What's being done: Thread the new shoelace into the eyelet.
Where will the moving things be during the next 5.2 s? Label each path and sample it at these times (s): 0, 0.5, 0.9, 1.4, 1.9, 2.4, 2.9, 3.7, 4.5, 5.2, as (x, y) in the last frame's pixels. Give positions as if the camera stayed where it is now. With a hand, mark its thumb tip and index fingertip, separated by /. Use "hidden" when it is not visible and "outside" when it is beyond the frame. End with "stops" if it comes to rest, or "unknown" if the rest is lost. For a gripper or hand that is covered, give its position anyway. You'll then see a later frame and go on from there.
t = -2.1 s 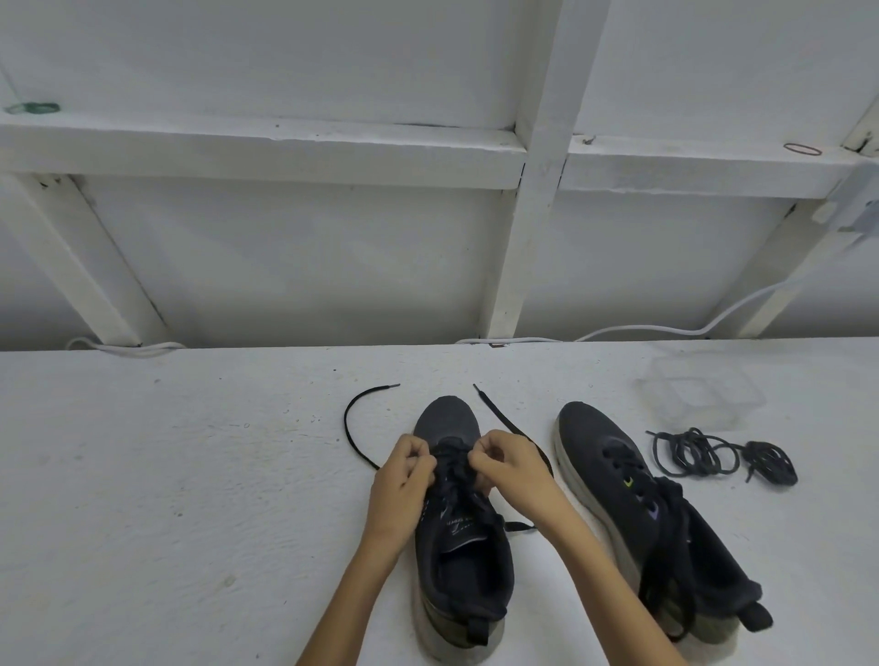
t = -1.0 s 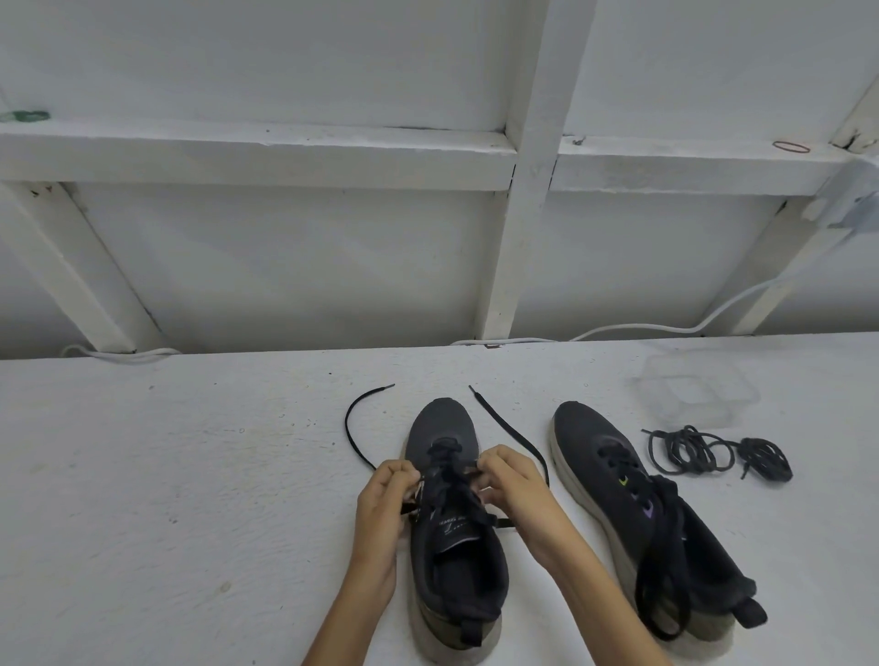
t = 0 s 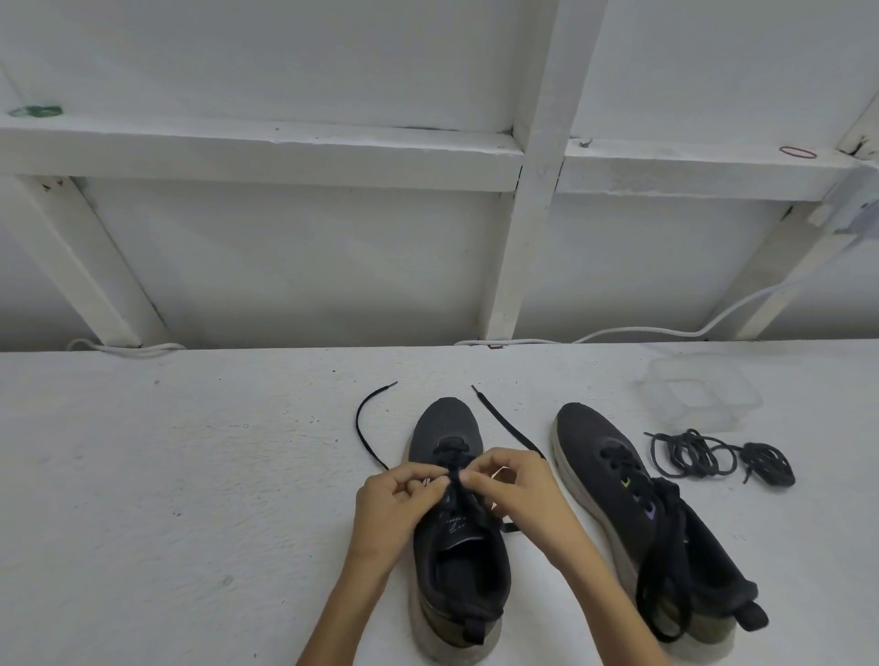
dark grey sneaker: (457, 529) (458, 530) (456, 531) (457, 534) (460, 530) (461, 529) (463, 527) (471, 524) (499, 551) (486, 534)
flat black shoelace: (453, 483) (451, 483) (454, 488) (455, 488) (458, 489) (456, 487) (459, 485) (463, 487) (458, 498) (473, 448)
left hand: (445, 479)/(448, 472) (436, 477)/(442, 478) (421, 477)/(419, 489) (429, 468)/(437, 483) (432, 486)/(424, 472) (424, 497)/(430, 503) (433, 470)/(438, 497) (407, 491)/(421, 508) (463, 416)/(501, 395) (512, 516)/(429, 440)
right hand: (459, 472)/(464, 483) (461, 462)/(464, 480) (485, 475)/(491, 489) (474, 464)/(484, 486) (492, 472)/(503, 497) (486, 487)/(494, 504) (481, 475)/(493, 490) (512, 469)/(517, 491) (442, 480)/(460, 485) (449, 414)/(491, 431)

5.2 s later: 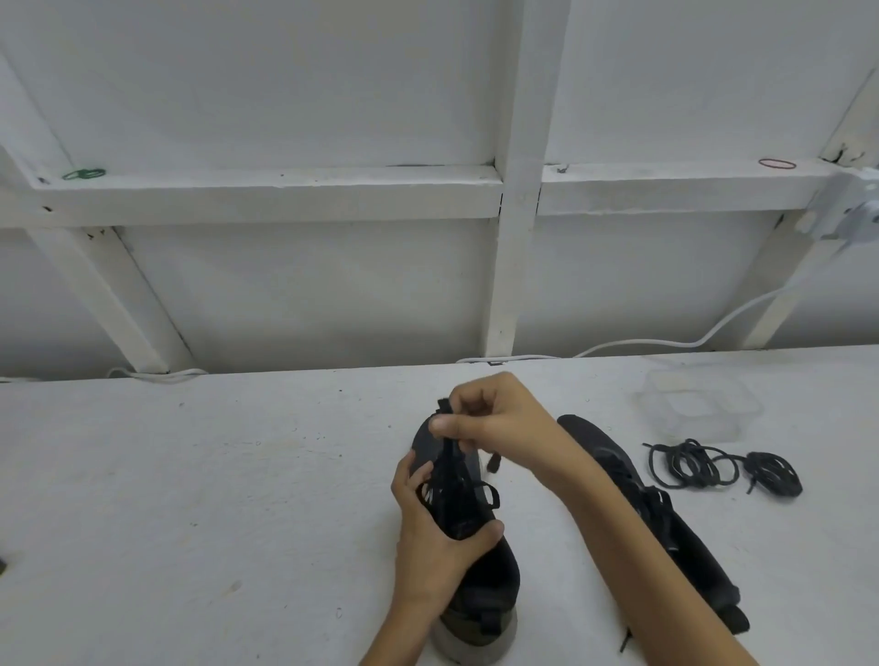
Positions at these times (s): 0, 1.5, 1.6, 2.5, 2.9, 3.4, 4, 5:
flat black shoelace: (449, 453) (448, 391) (447, 386) (459, 388) (457, 397) (462, 392) (448, 423) (451, 489)
left hand: (500, 523)/(418, 450) (444, 315)/(464, 346) (435, 317)/(456, 346) (447, 363)/(450, 359) (442, 368)/(448, 361) (441, 371)/(450, 393) (386, 405)/(378, 404) (314, 480)/(315, 475)
right hand: (427, 422)/(464, 436) (431, 303)/(449, 289) (432, 328)/(446, 319) (457, 362)/(466, 353) (459, 377)/(457, 374) (469, 364)/(470, 373) (462, 401)/(465, 406) (536, 470)/(541, 451)

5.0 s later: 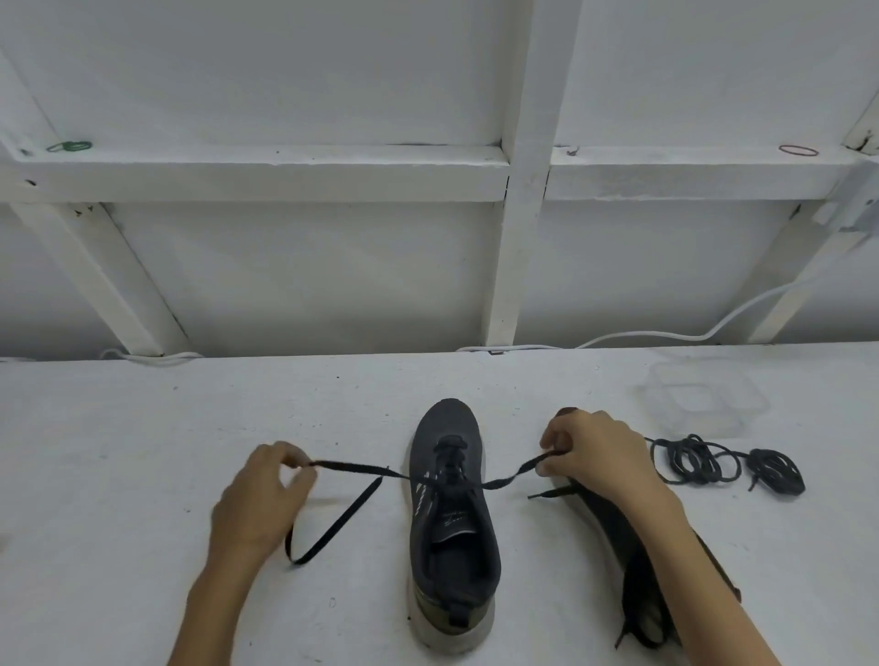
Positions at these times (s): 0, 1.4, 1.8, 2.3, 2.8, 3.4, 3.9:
left hand: (309, 469)/(310, 464) (413, 501)/(408, 517) (363, 500)/(351, 540) (411, 443)/(429, 436) (417, 414)/(439, 415) (432, 424)/(444, 408) (428, 415)/(440, 419)
right hand: (535, 464)/(541, 444) (510, 498)/(516, 510) (505, 532)/(505, 545) (508, 469)/(499, 468) (504, 397)/(478, 421) (485, 415)/(471, 417) (483, 415)/(472, 419)

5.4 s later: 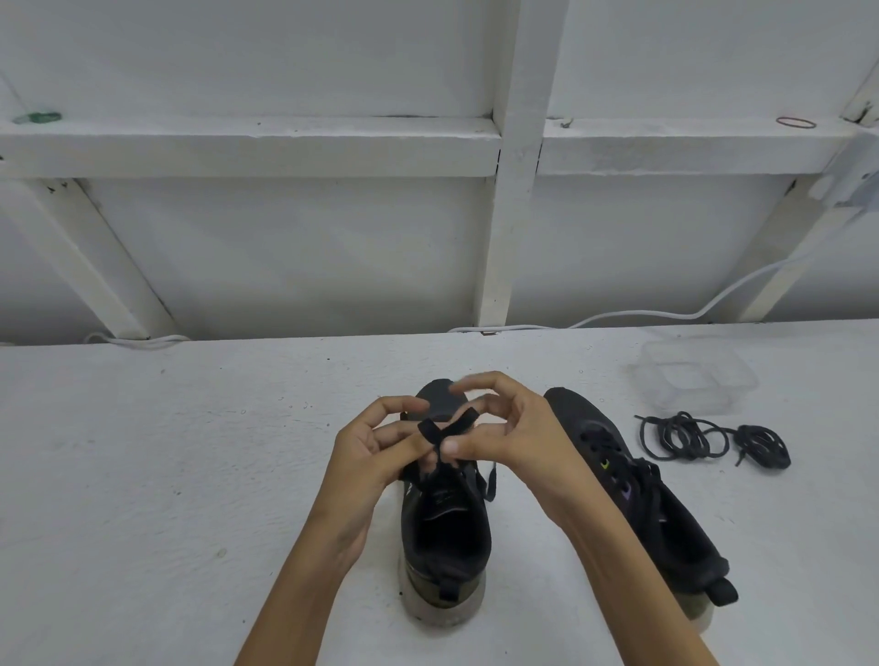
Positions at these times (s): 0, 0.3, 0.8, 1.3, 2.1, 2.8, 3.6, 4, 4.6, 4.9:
dark grey sneaker: (637, 501) (637, 501) (637, 501) (637, 501) (637, 501) (637, 501) (637, 501) (637, 501) (604, 500) (533, 503)
flat black shoelace: (445, 437) (440, 443) (449, 467) (443, 482) (439, 467) stops
left hand: (433, 433)/(430, 408) (432, 444)/(430, 417) (436, 489)/(455, 464) (428, 476)/(453, 463) (339, 457)/(338, 452) (344, 491)/(361, 452) (430, 446)/(407, 427) (416, 459)/(404, 435) (415, 464)/(403, 439) (418, 466)/(405, 438)
right hand: (444, 451)/(452, 396) (443, 447)/(449, 432) (458, 458)/(455, 449) (456, 506)/(452, 501) (513, 475)/(506, 468) (501, 501)/(497, 498) (452, 453)/(463, 422) (562, 463)/(543, 421) (610, 470)/(592, 431) (534, 463)/(539, 424)

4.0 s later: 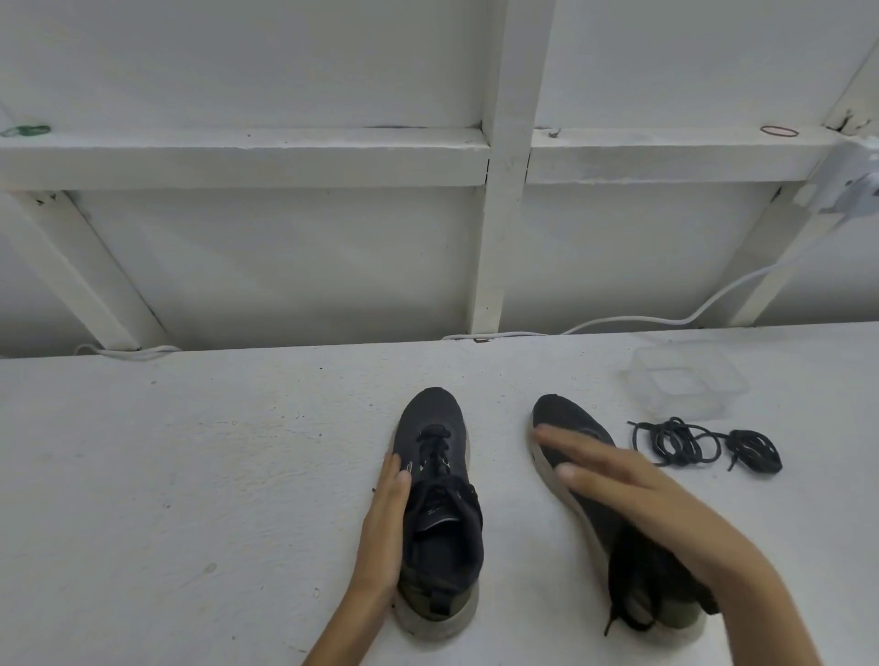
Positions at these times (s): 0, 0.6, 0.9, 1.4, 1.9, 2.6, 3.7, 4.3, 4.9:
dark grey sneaker: (437, 511) (438, 511) (438, 510) (437, 510) (402, 513) (405, 507) stops
dark grey sneaker: (615, 525) (593, 509) (523, 513) (520, 509) (484, 512) (480, 504) stops
loosely coiled black shoelace: (674, 442) (674, 442) (674, 442) (674, 442) (674, 442) (674, 442) (628, 442) (555, 472) (566, 482)
tightly coiled black shoelace: (754, 450) (754, 450) (754, 450) (754, 450) (754, 450) (754, 450) (725, 452) (647, 470) (649, 478)
left hand: (408, 469)/(396, 444) (407, 474)/(395, 448) (410, 476)/(397, 448) (418, 429)/(395, 408) (393, 446)/(368, 417) (422, 406)/(411, 367) (654, 455)/(649, 450) (582, 492)/(587, 479) (601, 488)/(584, 466)
right hand: (552, 473)/(533, 430) (601, 478)/(584, 439) (526, 472)/(531, 432) (512, 420)/(522, 395) (482, 433)/(498, 403) (550, 460)/(549, 428) (690, 455)/(709, 456) (634, 469)/(617, 451) (633, 479)/(614, 454)

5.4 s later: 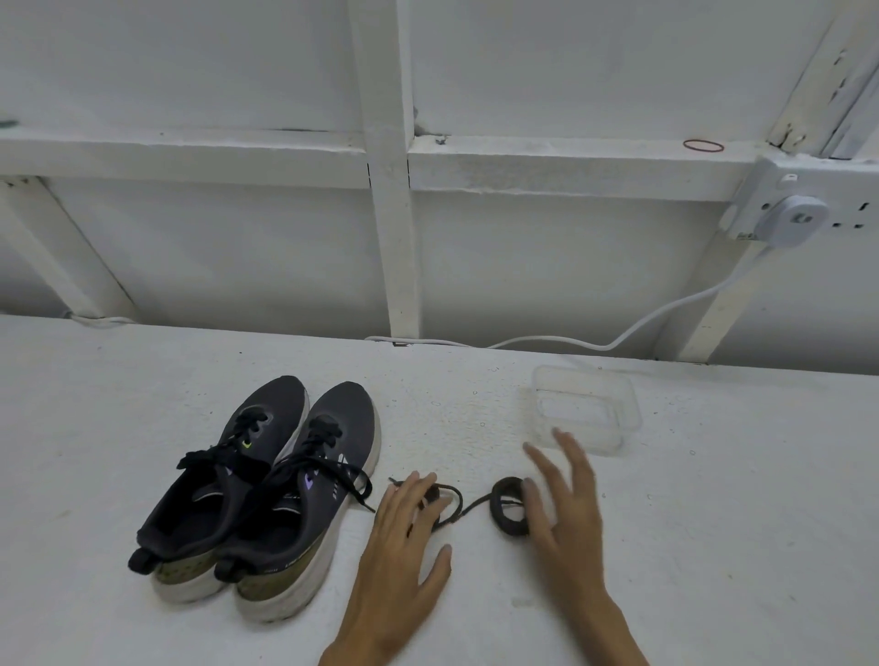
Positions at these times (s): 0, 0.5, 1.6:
clear plastic container: (585, 408) (553, 401) (444, 421)
left hand: (447, 545)/(452, 496) (443, 558)/(430, 495) (430, 539)/(411, 479)
right hand: (532, 478)/(529, 441) (565, 428)/(568, 421) (492, 469)/(524, 430)

